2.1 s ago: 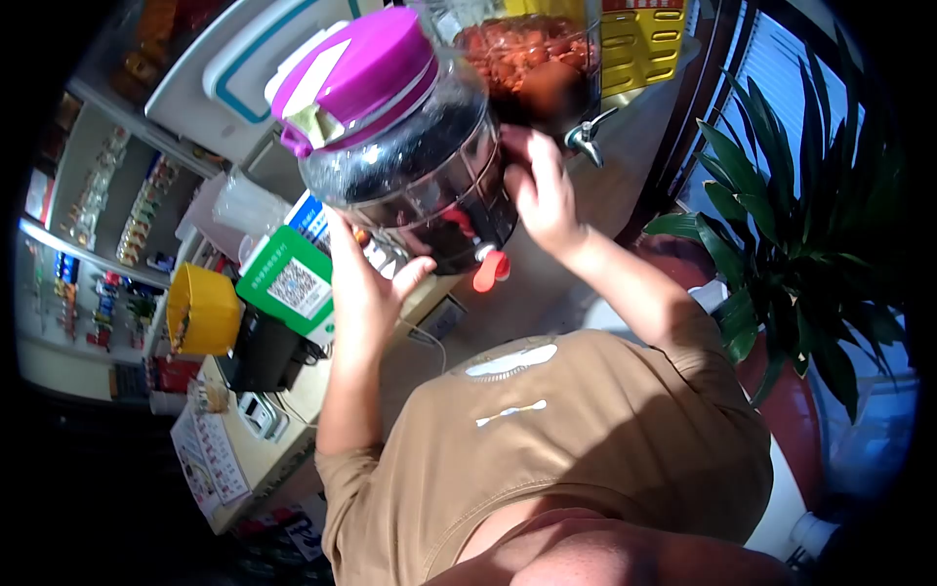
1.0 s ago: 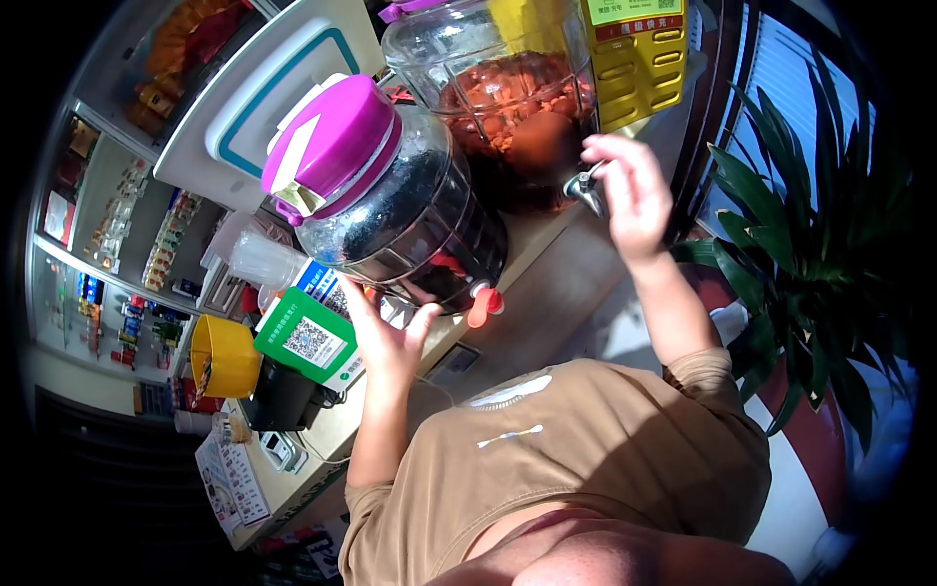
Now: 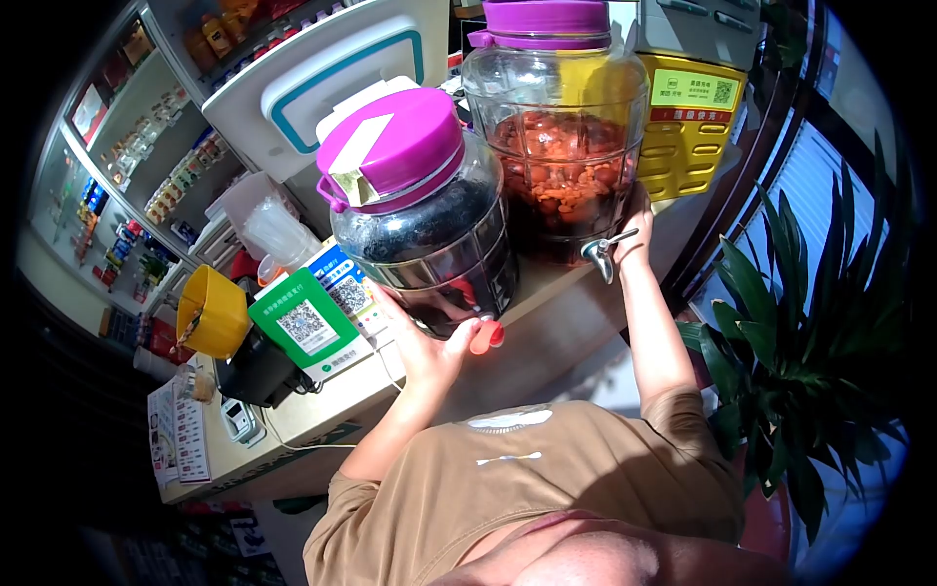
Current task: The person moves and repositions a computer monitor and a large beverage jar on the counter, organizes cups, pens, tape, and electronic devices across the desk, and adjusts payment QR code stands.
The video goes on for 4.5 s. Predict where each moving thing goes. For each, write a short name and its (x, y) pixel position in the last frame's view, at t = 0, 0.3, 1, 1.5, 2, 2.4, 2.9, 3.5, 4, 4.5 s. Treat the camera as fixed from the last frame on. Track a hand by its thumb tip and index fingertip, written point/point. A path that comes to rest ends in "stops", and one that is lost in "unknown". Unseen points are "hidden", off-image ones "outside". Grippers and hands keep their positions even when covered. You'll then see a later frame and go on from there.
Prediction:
purple-lidded jar of dark liquid: (420, 220) (418, 220) (425, 223) (422, 227) (410, 238) stops
purple-lidded jar of red fruit: (556, 136) (556, 135) (558, 135) (537, 146) (497, 182) (497, 182) hidden hidden hidden hidden
left hand: (478, 324)/(373, 289) (477, 319)/(376, 288) (476, 315)/(374, 290) (466, 331)/(373, 295) (441, 433)/(412, 390) (323, 542)/(317, 528) (259, 583)/(254, 575) (191, 559)/(190, 554) (152, 508)/(152, 503) (142, 434)/(144, 432)
right hand: (640, 181)/(620, 183) (640, 182)/(623, 182) (637, 189)/(622, 191) (633, 189)/(619, 180) (643, 315)/(638, 305) (434, 499)/(433, 497) (324, 548)/(326, 541) (249, 527)/(252, 523) (255, 512)/(260, 512) (223, 453)/(229, 453)

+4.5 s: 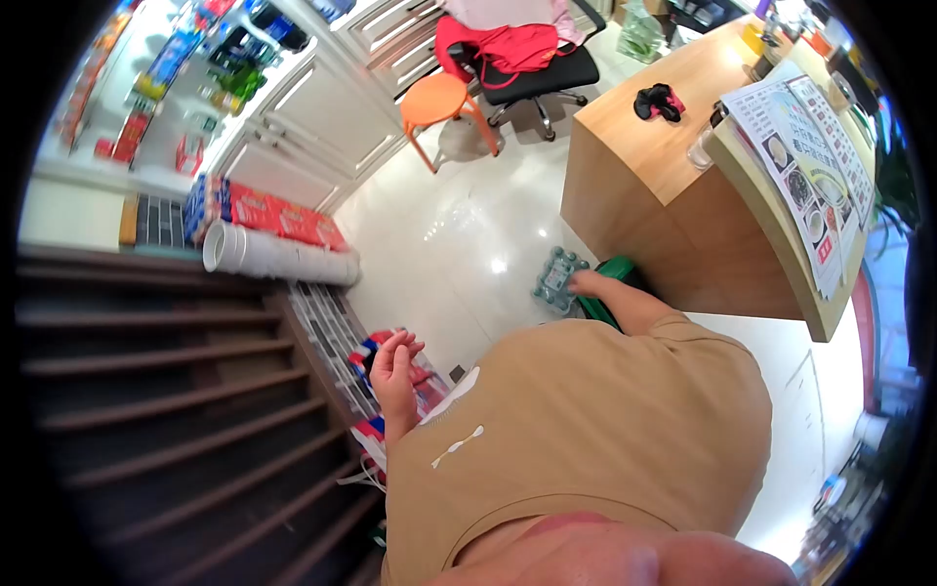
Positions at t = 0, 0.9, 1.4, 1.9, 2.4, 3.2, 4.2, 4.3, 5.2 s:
left hand: (401, 347)/(404, 334) (431, 42)/(438, 37) outside outside outside outside unknown
right hand: (570, 291)/(573, 289) (539, 134)/(544, 134) (604, 32)/(603, 29) (678, 29)/(682, 30) (722, 7)/(725, 8) unknown

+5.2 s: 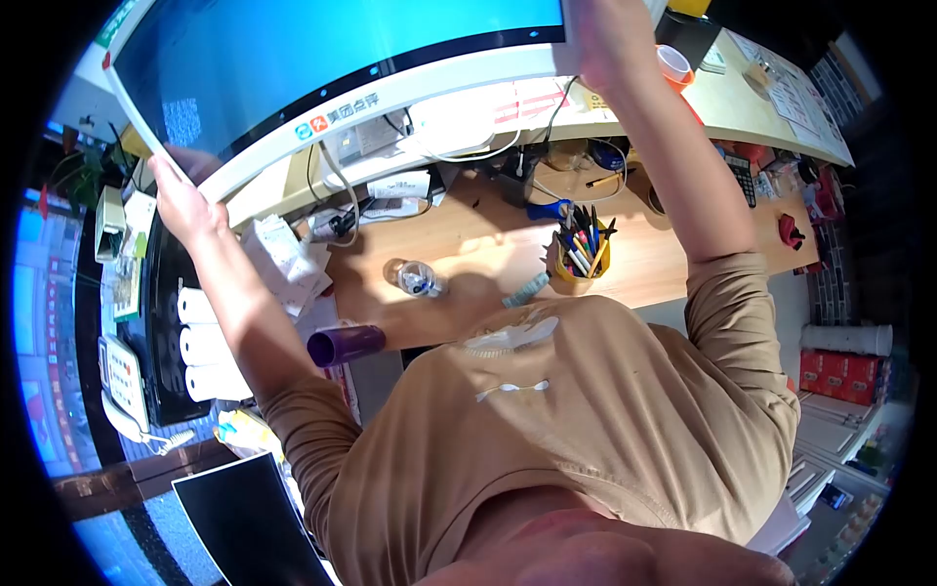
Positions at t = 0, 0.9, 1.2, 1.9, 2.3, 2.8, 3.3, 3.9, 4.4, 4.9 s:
white point-of-sale monitor: (337, 59) outside stops
clear container of straws: (617, 40) (617, 40) (617, 40) (622, 22) (575, 25) (546, 4) outside (573, 38) (572, 35) (567, 11)
orange cup with small clear cups inside: (672, 69) (672, 69) (672, 69) (683, 73) (691, 68) (714, 62) (747, 67) stops
small white speaker box: hidden hidden hidden hidden (629, 6) (629, 6) (594, 8) (558, 17) (547, 24) (581, 22)
left hand: (154, 162)/(175, 149) (364, 230)/(330, 228) (497, 187)/(496, 159) (649, 59)/(595, 15) (599, 54)/(546, 14) (565, 38)/(508, 1) (527, 29)/outside (574, 87)/(536, 46) (572, 80)/(531, 41) (576, 51)/(517, 7)
right hand: outside (587, 133)/(581, 107) (573, 144)/(573, 103) (666, 94)/(685, 54) (657, 87)/(676, 47) (652, 78)/(667, 45) (600, 5)/outside (554, 23)/(557, 1) (535, 43)/(516, 9) (626, 23)/(614, 12)

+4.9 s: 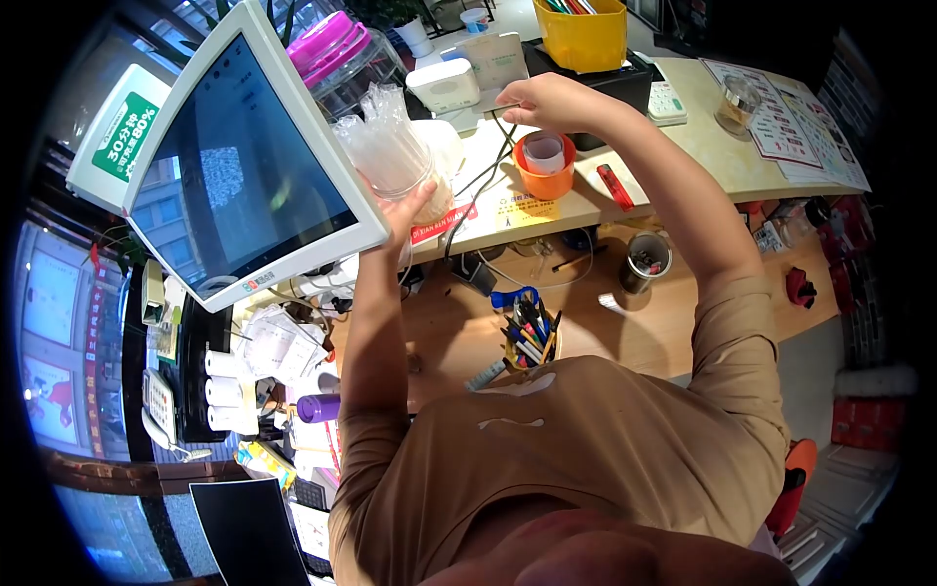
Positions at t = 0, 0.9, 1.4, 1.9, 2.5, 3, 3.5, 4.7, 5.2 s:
white point-of-sale monitor: (246, 164) (246, 164) (246, 164) (246, 164) (246, 164) (244, 180) (269, 162) (251, 195) (251, 195)
clear container of straws: (394, 158) (386, 162) (397, 168) (427, 162) (439, 193) stops
left hand: (435, 181)/(383, 148) (418, 182)/(362, 155) (427, 198)/(377, 152) (438, 188)/(400, 161) (432, 207)/(406, 181) (219, 327)/(212, 322) (176, 286)/(194, 267) (350, 326)/(346, 320) (355, 295)/(345, 289)
right hand: (506, 118)/(503, 103) (515, 127)/(517, 114) (426, 163)/(441, 133) (443, 143)/(449, 112) (447, 126)/(444, 92) (316, 203)/(327, 120) (317, 188)/(325, 106) (503, 324)/(483, 304) (546, 325)/(535, 310)

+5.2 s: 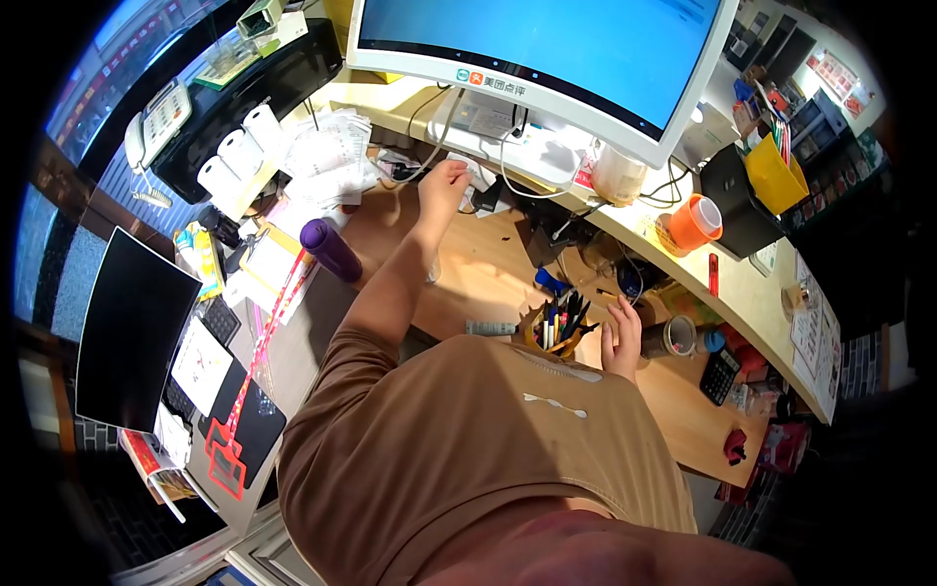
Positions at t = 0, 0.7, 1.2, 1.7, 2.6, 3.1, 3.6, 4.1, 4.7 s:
clear glass holding small items: (432, 270) (413, 251) (373, 223) (319, 58) (347, 62) stops
purple bottle: (331, 251) (331, 251) (331, 251) (331, 251) (331, 251) (324, 242) (314, 79) (317, 69) (321, 51)
left hand: (470, 175)/(463, 163) (413, 259)/(391, 232) (404, 228)/(379, 203) (345, 42)/(315, 26) (293, 123)/(285, 96) (331, 245)/(315, 217) (311, 43)/(308, 32) (315, 27)/(307, 20) (312, 35)/(292, 13)
right hand: (607, 325)/(612, 308) (596, 326)/(598, 310) (602, 331)/(603, 313) (597, 322)/(596, 305) (598, 315)/(595, 300) (590, 313)/(585, 301) (591, 322)/(588, 309) (598, 327)/(595, 314) (595, 336)/(592, 322)

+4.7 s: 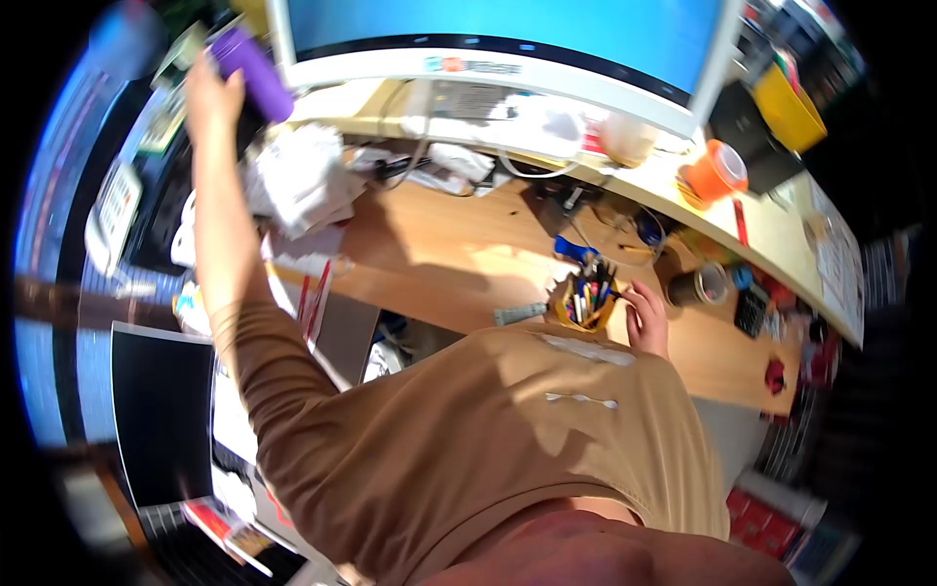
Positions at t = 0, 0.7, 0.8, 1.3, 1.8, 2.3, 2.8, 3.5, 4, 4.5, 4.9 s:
yellow pen holder with assorted pens: (586, 299) (586, 299) (586, 299) (586, 299) (586, 299) (590, 310) (573, 300) (303, 143) (369, 91) hidden hidden
left hand: (238, 65)/(206, 49) (275, 139)/(280, 143) (280, 134)/(286, 138) (281, 137)/(280, 135) (412, 234)/(407, 226) (578, 310)/(574, 293) (546, 332)/(549, 304) (290, 163)/(282, 154) (334, 83)/(333, 72) (300, 165)/(280, 149) (742, 231)/(747, 201)
right hand: (631, 307)/(627, 295) (626, 295)/(621, 284) (627, 297)/(622, 286) (631, 296)/(627, 285) (634, 301)/(640, 280) (599, 318)/(606, 308) (591, 309)/(583, 295) (454, 303)/(454, 286) (526, 319)/(527, 303) (758, 274)/(756, 256) (809, 209)/(812, 189)

